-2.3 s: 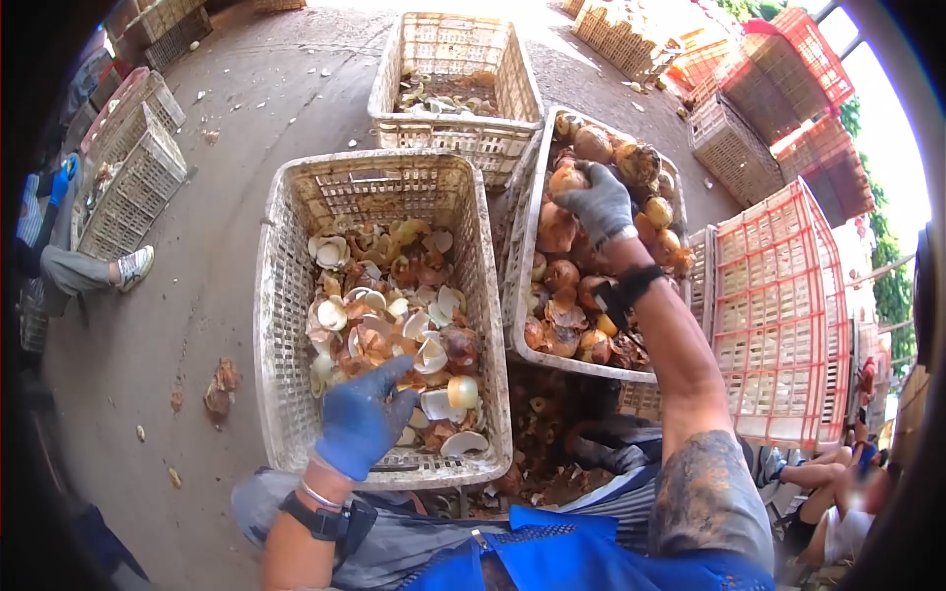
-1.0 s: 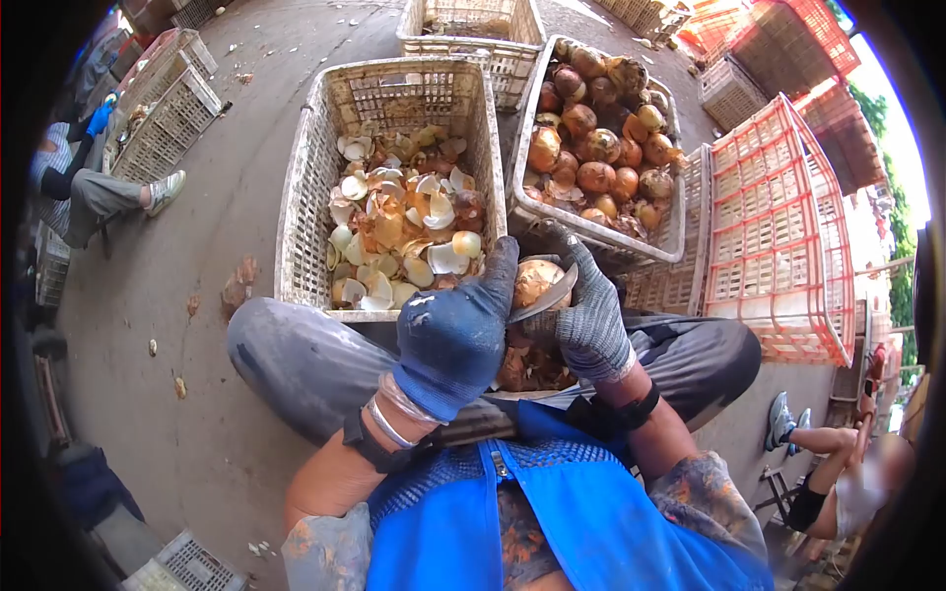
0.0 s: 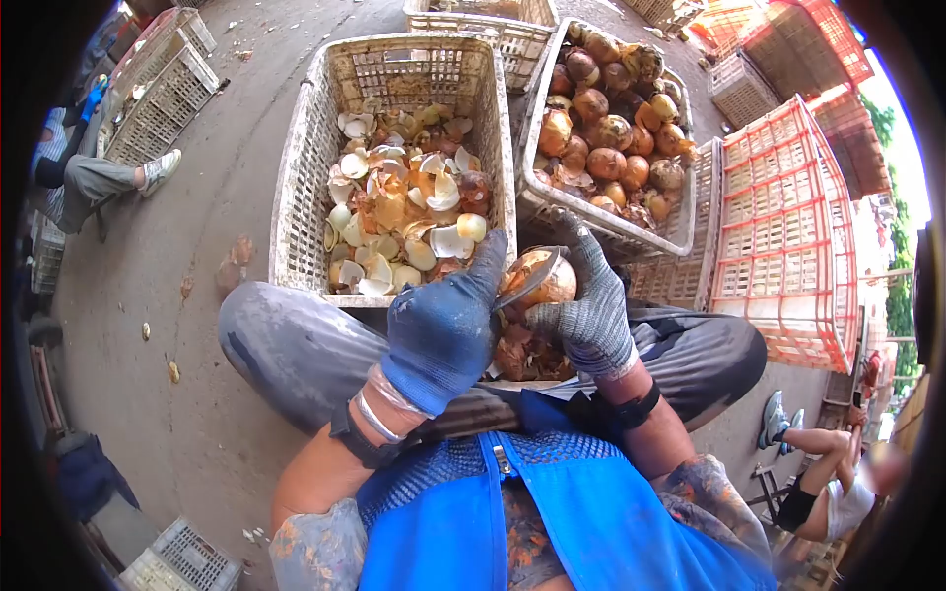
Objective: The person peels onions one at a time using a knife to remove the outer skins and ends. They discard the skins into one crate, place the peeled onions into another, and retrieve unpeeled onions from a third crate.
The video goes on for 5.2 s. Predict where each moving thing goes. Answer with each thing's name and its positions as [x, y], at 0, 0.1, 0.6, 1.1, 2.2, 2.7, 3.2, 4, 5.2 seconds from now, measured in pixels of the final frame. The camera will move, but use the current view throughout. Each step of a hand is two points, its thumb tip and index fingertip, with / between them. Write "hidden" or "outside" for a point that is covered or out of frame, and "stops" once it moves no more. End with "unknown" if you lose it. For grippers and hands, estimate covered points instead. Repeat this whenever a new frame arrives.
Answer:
small curved knife: [532, 279] [532, 296] [529, 301] [529, 301] [508, 322] [511, 299] hidden hidden hidden
brown onion: [542, 281] [550, 274] [534, 296] [530, 288] [521, 303] [522, 290] [574, 258] [557, 275] [539, 277]
left hand: [480, 300]/[494, 231] [477, 309]/[496, 241] [483, 287]/[500, 241] [489, 300]/[495, 245] [469, 322]/[483, 270] [478, 291]/[494, 244] [446, 258]/[454, 222] [499, 293]/[524, 246] [487, 281]/[490, 228]
right hand: [514, 321]/[557, 216] [515, 311]/[563, 214] [537, 307]/[523, 248] [507, 326]/[541, 227] [501, 336]/[538, 235] [499, 315]/[533, 233] [554, 298]/[604, 193] [536, 306]/[557, 232] [521, 308]/[529, 243]

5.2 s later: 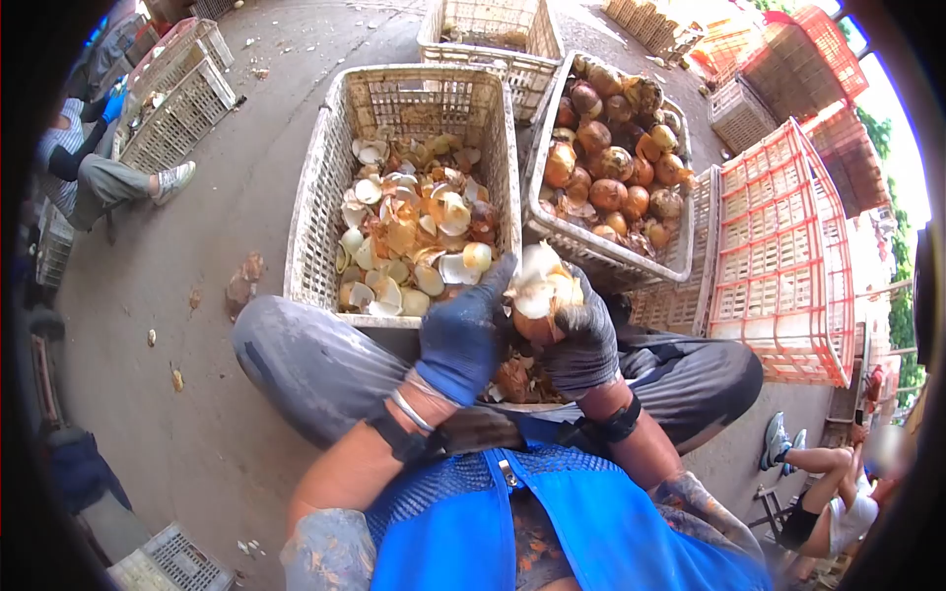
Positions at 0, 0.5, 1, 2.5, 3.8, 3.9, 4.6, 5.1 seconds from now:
small curved knife: hidden [480, 279] [520, 304] [484, 251] [488, 262] [492, 261] [497, 269] [500, 275]
brown onion: [544, 300] [536, 277] [563, 275] [533, 298] [523, 308] [523, 306] [533, 307] [546, 307]
left hand: [494, 304]/[499, 255] [499, 325]/[503, 269] [508, 342]/[514, 317] [491, 272]/[477, 234] [480, 283]/[483, 239] [480, 281]/[491, 240] [465, 273]/[466, 236] [524, 310]/[523, 279]
right hand: [527, 328]/[535, 269] [526, 309]/[545, 247] [535, 300]/[571, 252] [557, 297]/[515, 269] [540, 292]/[515, 275] [547, 285]/[512, 275] [560, 283]/[522, 276] [553, 301]/[549, 257]

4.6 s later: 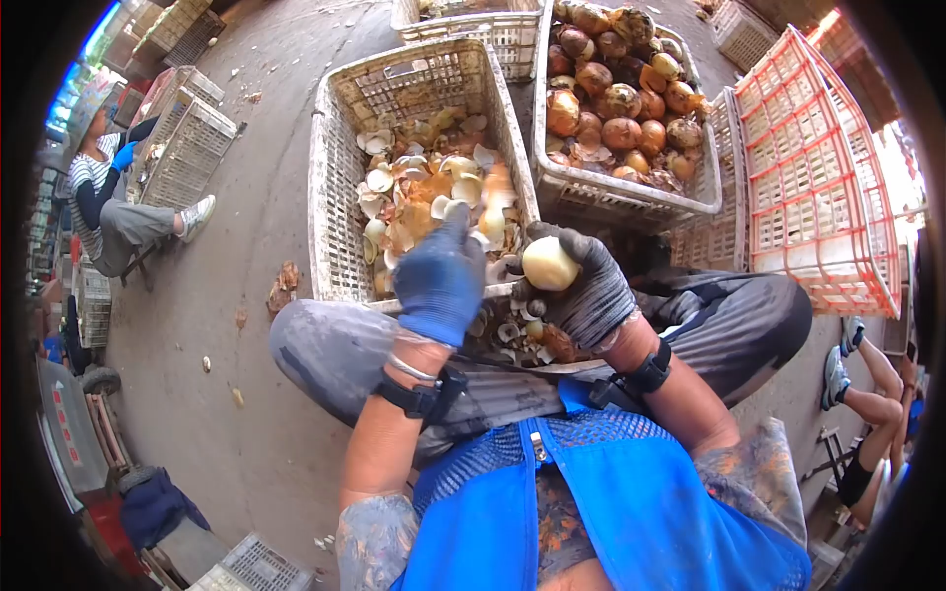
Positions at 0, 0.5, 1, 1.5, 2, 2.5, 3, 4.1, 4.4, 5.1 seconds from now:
small curved knife: [502, 231] [506, 236] [543, 293] [532, 273] [518, 249] [501, 221] [508, 213] [502, 218] [477, 211] [510, 221]
brown onion: [548, 263] [559, 261] [582, 239] [571, 251] [572, 244] [568, 221] [558, 251] [555, 252] [539, 245] [543, 272]
left hand: [475, 241]/[468, 204] [536, 268]/[532, 237] [559, 338]/[563, 302] [525, 288]/[535, 240] [524, 271]/[524, 219] [541, 258]/[539, 225] [528, 235]/[528, 217] [523, 236]/[519, 201] [485, 235]/[476, 187] [497, 241]/[506, 203]
right hand: [571, 234]/[533, 233] [561, 254]/[557, 209] [588, 221]/[572, 211] [560, 281]/[567, 213] [581, 247]/[563, 213] [573, 260]/[573, 174] [548, 280]/[553, 217] [545, 254]/[545, 216] [550, 245]/[533, 215] [528, 288]/[530, 226]

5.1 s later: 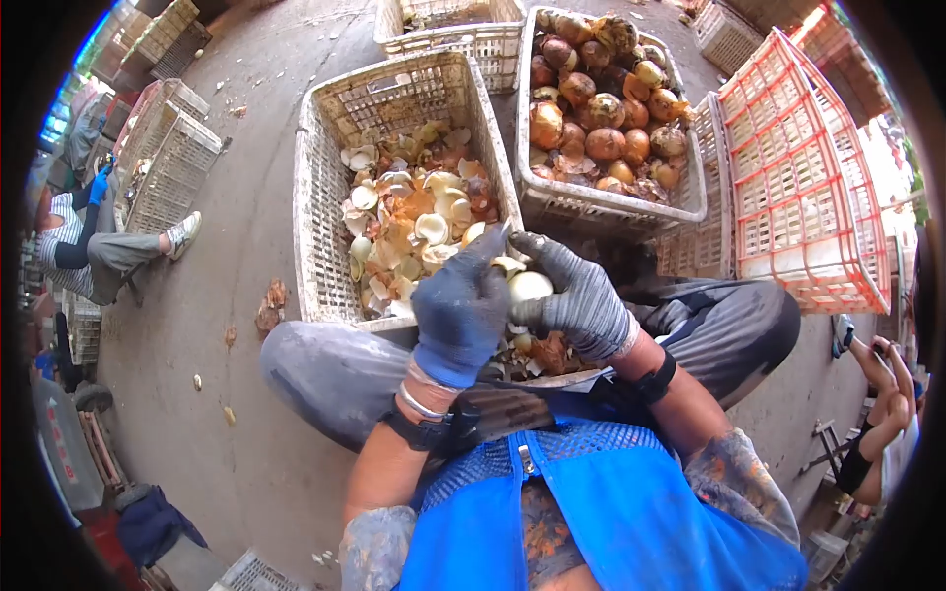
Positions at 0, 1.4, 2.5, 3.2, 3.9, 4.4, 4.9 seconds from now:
small curved knife: [495, 241] [453, 152] [547, 287] [455, 246] [525, 304] [518, 309] [460, 252]
dirty yellow-brown onion: [603, 112] [575, 103] [543, 276] [511, 254] [555, 287] [549, 295] [514, 266]
left hand: [482, 261]/[490, 224] [463, 210]/[445, 157] [493, 303]/[498, 233] [493, 294]/[485, 229] [494, 324]/[513, 277] [504, 304]/[506, 254] [506, 305]/[494, 238]
right hand: [514, 308]/[515, 245] [578, 87]/[577, 97] [531, 320]/[550, 212] [519, 309]/[544, 194] [571, 311]/[550, 232] [577, 285]/[533, 249] [526, 295]/[534, 218]

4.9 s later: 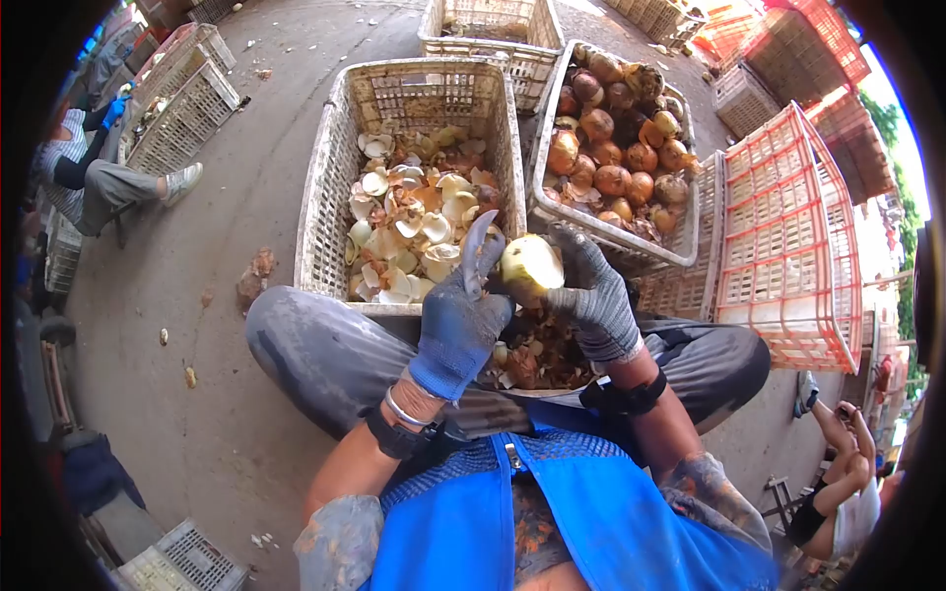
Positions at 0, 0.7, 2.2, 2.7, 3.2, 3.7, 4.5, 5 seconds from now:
small curved knife: [476, 248] [533, 293] [469, 221] [442, 207] [466, 221] [464, 206] [462, 189] [516, 270]
dirty yellow-brown onion: [532, 267] [566, 275] [529, 283] [545, 248] [578, 219] [876, 230] hidden hidden
round orange-brown onion: [612, 180] [612, 180] [612, 180] [612, 180] [612, 180] [612, 180] [600, 163] [575, 226]
left hand: [510, 306]/[511, 241] [510, 314]/[520, 279] [495, 252]/[488, 225] [471, 230]/[446, 188] [479, 254]/[481, 220] [408, 291]/[412, 259] [467, 230]/[461, 198] [528, 279]/[538, 219]
right hand: [535, 297]/[548, 232] [543, 308]/[575, 227] [504, 317]/[541, 244] [523, 274]/[558, 205] [599, 222]/[580, 186] [822, 224]/[783, 175] [597, 167]/[598, 158] [604, 242]/[580, 199]

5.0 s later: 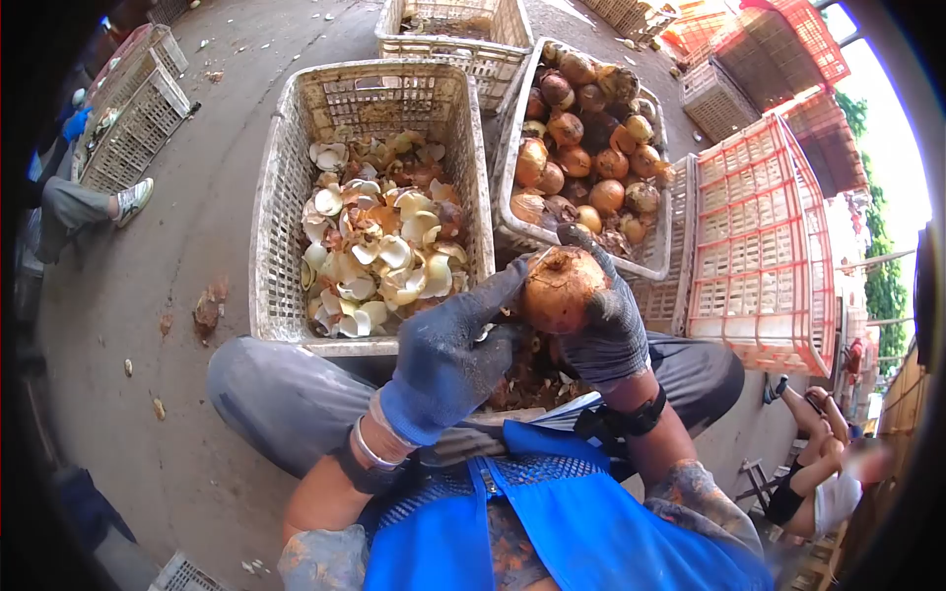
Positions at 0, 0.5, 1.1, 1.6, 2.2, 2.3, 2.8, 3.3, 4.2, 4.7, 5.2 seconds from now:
small curved knife: [491, 327] [523, 345] [499, 368] [436, 290] [476, 339] [484, 350] [483, 363] [448, 298] [352, 280] [529, 326] [502, 334]
round orange-brown onion: [560, 290] [563, 333] [549, 382] [502, 371] [515, 352] [524, 351] [527, 375] [506, 374] [536, 342] [573, 322] [553, 337]
left hand: [504, 333]/[514, 269] [481, 363]/[511, 316] [477, 344]/[508, 306] [444, 329]/[441, 297] [459, 359]/[477, 315] [449, 372]/[468, 333] [459, 363]/[480, 323] [459, 328]/[450, 291] [424, 329]/[435, 297] [501, 342]/[506, 308] [481, 330]/[484, 288]
right hand: [593, 308]/[558, 235] [577, 339]/[558, 266] [584, 312]/[514, 340] [531, 354]/[489, 306] [503, 364]/[504, 327] [510, 368]/[512, 335] [551, 364]/[507, 324] [527, 357]/[499, 308] [551, 332]/[529, 288] [570, 306]/[556, 276] [564, 308]/[526, 290]

